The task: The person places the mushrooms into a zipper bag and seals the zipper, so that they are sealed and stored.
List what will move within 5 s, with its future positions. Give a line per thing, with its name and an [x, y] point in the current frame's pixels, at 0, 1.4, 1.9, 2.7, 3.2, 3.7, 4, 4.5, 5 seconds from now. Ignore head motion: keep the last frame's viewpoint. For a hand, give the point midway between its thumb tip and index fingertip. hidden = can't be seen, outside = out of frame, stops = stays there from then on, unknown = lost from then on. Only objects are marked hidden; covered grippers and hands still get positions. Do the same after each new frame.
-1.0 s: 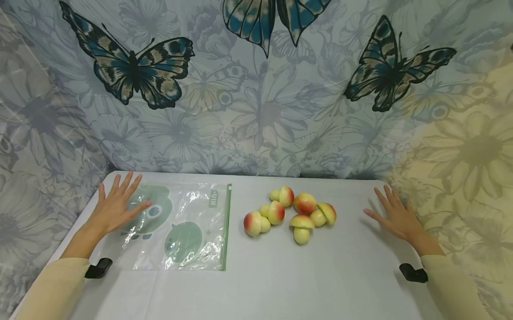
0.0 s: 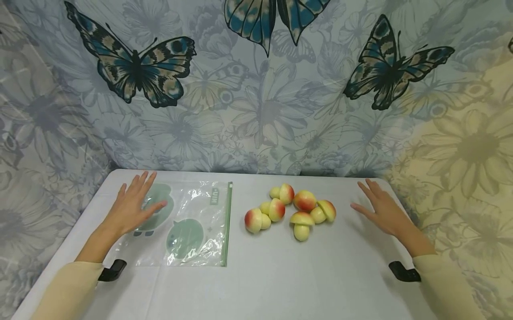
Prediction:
clear zipper bag with green print: [174, 222] [174, 222] [174, 222] [165, 227] [161, 231] stops
yellow mushroom with red-tinged cap: [256, 220] [256, 220] [256, 220] [256, 220] [256, 220] [260, 212] [259, 208] stops
yellow mushroom with red-tinged cap: [273, 210] [273, 210] [273, 210] [273, 210] [273, 210] [275, 202] [275, 198] stops
yellow mushroom with red-tinged cap: [283, 193] [283, 193] [283, 193] [283, 193] [283, 193] [284, 189] [282, 183] [279, 179] [279, 179]
left hand: [165, 188] [212, 215] [230, 231] [233, 245] [231, 252] [230, 258] [231, 260] [232, 258] [232, 256]
right hand: [364, 194] [297, 204] [269, 213] [238, 232] [232, 232] [234, 222] [232, 218] stops

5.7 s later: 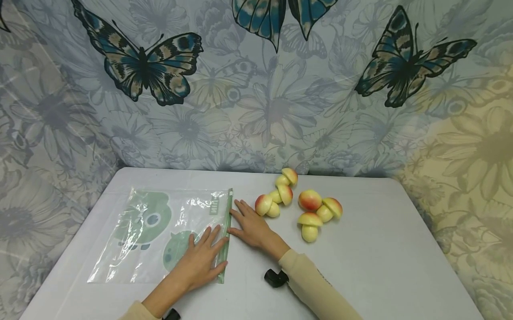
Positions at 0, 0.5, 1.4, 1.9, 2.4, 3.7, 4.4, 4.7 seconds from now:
left hand: [234, 250] [230, 247] [227, 246] [215, 243] [202, 242] [206, 245] stops
right hand: [235, 220] [235, 220] [234, 219] [234, 219] [234, 219] [231, 221] [253, 203] [270, 200]

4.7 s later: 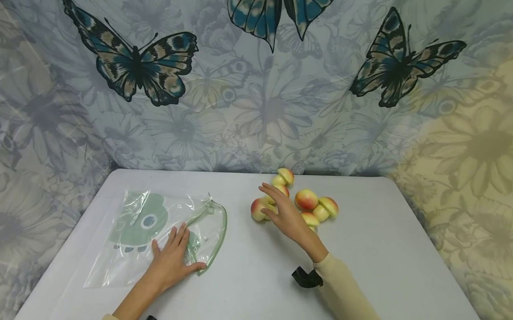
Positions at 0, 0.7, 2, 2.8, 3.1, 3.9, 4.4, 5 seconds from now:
yellow mushroom with red-tinged cap: [261, 210] [261, 210] [260, 208] [243, 209] [237, 210] [221, 214] [217, 211] [213, 210]
right hand: [267, 200] [273, 207] [271, 209] [256, 208] [249, 211] [232, 215] [228, 212] [227, 211]

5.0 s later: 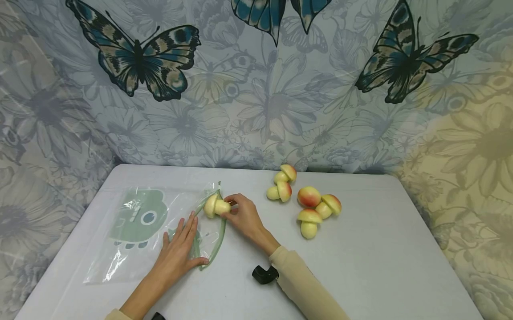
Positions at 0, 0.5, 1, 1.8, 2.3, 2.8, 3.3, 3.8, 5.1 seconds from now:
yellow mushroom with red-tinged cap: [216, 206] [213, 206] [212, 206] [207, 204] stops
right hand: [229, 208] [226, 208] [225, 208] [223, 207] [223, 207] [230, 210] [246, 206] [260, 202] [317, 212]

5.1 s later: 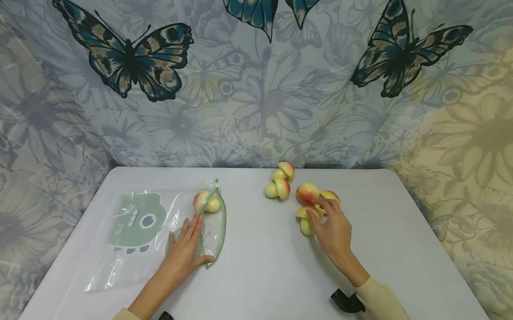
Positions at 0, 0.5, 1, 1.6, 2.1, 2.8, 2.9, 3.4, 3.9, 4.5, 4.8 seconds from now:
yellow mushroom with red-tinged cap: [306, 220] [308, 219] [302, 219] [302, 218] [298, 215] [286, 212] [283, 212] [271, 210] [256, 208] [245, 210] [240, 210]
right hand: [316, 209] [317, 217] [312, 219] [312, 219] [308, 217] [297, 213] [294, 213] [282, 210] [267, 207] [254, 210] [250, 209]

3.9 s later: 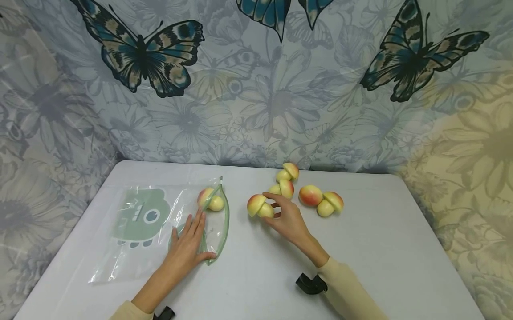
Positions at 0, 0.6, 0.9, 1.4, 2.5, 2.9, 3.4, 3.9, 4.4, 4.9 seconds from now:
yellow mushroom with red-tinged cap: [211, 200] [211, 200] [211, 200] [211, 200] [204, 197] [202, 196] [199, 194] stops
yellow mushroom with red-tinged cap: [260, 207] [249, 210] [245, 209] [235, 209] [228, 204] [225, 205] [220, 204] [219, 203] stops
right hand: [271, 207] [258, 209] [254, 209] [244, 208] [241, 206] [237, 206] stops

